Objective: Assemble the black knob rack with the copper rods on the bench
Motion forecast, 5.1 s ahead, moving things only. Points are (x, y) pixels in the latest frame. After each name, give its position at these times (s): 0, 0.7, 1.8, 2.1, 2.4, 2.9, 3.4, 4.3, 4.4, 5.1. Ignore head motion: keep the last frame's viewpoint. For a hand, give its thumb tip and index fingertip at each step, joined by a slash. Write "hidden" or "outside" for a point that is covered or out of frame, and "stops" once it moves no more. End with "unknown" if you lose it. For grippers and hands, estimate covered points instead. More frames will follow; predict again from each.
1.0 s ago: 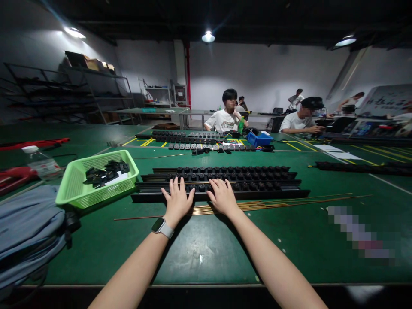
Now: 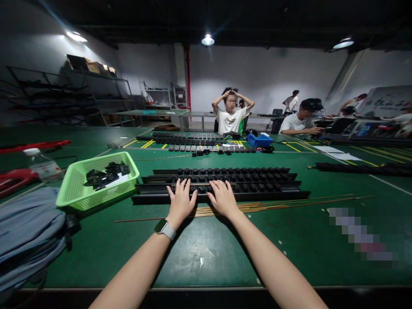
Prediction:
left hand: (195, 192)/(191, 181) (197, 192)/(192, 180) (197, 192)/(194, 180) (195, 192)/(191, 180) (194, 191)/(189, 179) (191, 189)/(183, 178) (192, 189)/(185, 179) (195, 192)/(190, 179) (195, 192)/(190, 179) (201, 196)/(198, 182)

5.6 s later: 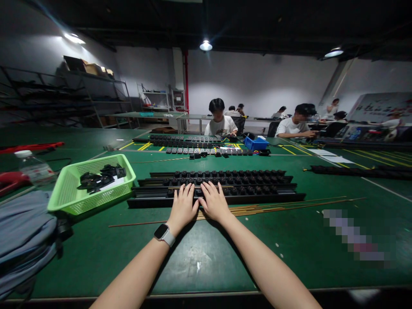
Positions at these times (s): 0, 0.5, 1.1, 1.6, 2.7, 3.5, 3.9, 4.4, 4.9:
right hand: (200, 198)/(200, 184) (203, 196)/(204, 184) (207, 193)/(209, 183) (209, 192)/(211, 183) (210, 192)/(213, 183) (205, 195)/(206, 185) stops

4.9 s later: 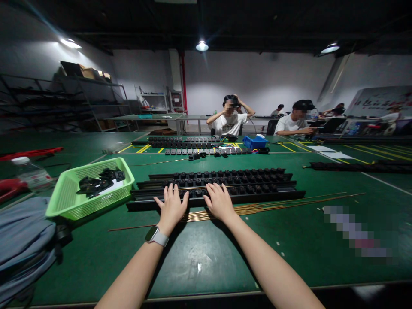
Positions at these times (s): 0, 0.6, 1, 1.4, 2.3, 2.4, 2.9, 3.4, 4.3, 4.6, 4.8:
left hand: (186, 193)/(178, 184) (187, 193)/(178, 183) (188, 194)/(181, 183) (188, 194)/(183, 183) (195, 197)/(190, 185) stops
right hand: (205, 196)/(205, 185) (205, 196)/(205, 185) (205, 196)/(205, 185) (205, 196)/(205, 185) (205, 195)/(205, 185) (203, 195)/(204, 184) (197, 197)/(197, 184) (201, 197)/(202, 184) (209, 192)/(211, 183) (212, 191)/(214, 184) (213, 190)/(215, 184)

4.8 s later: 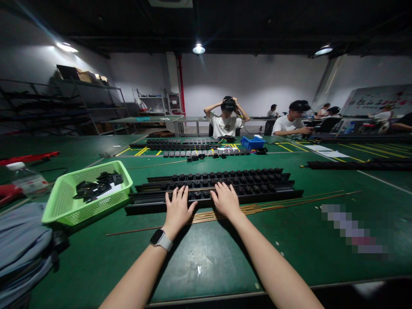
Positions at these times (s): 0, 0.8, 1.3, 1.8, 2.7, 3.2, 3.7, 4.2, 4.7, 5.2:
right hand: (211, 192)/(214, 185) (214, 191)/(218, 185) (217, 191)/(219, 187) (205, 198)/(205, 187) (205, 197)/(205, 187) (205, 197)/(206, 187) (205, 197)/(206, 187) (205, 195)/(205, 186) (199, 198)/(197, 186) (202, 198)/(202, 186)

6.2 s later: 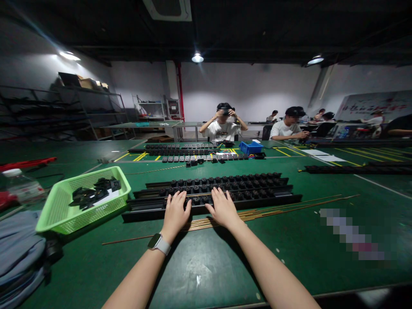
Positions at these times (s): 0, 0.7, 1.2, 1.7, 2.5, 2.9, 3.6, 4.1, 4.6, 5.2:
left hand: (190, 201)/(189, 192) (190, 201)/(189, 192) (189, 201)/(189, 192) (189, 201)/(188, 192) (189, 201)/(184, 190) (185, 200)/(178, 189) (189, 202)/(183, 189) (192, 203)/(188, 190) (195, 206)/(191, 192) (192, 206)/(191, 192)
right hand: (206, 203)/(210, 190) (211, 199)/(219, 187) (210, 199)/(219, 187) (206, 202)/(211, 189) (203, 204)/(204, 192) (203, 204)/(204, 192) (203, 205)/(204, 192) (203, 205)/(204, 192) (202, 205)/(204, 192) (194, 207)/(196, 192)

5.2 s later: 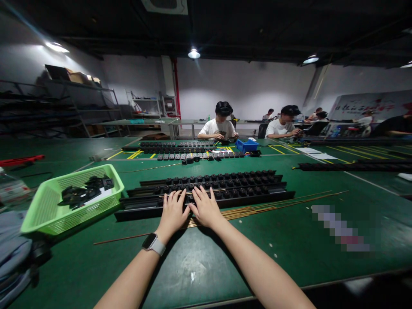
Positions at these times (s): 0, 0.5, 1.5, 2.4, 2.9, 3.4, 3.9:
right hand: (189, 205)/(191, 190) (193, 203)/(195, 189) (198, 202)/(202, 188) (201, 202)/(206, 186) (202, 200)/(210, 187) (208, 196)/(216, 185) (209, 195)/(218, 184)

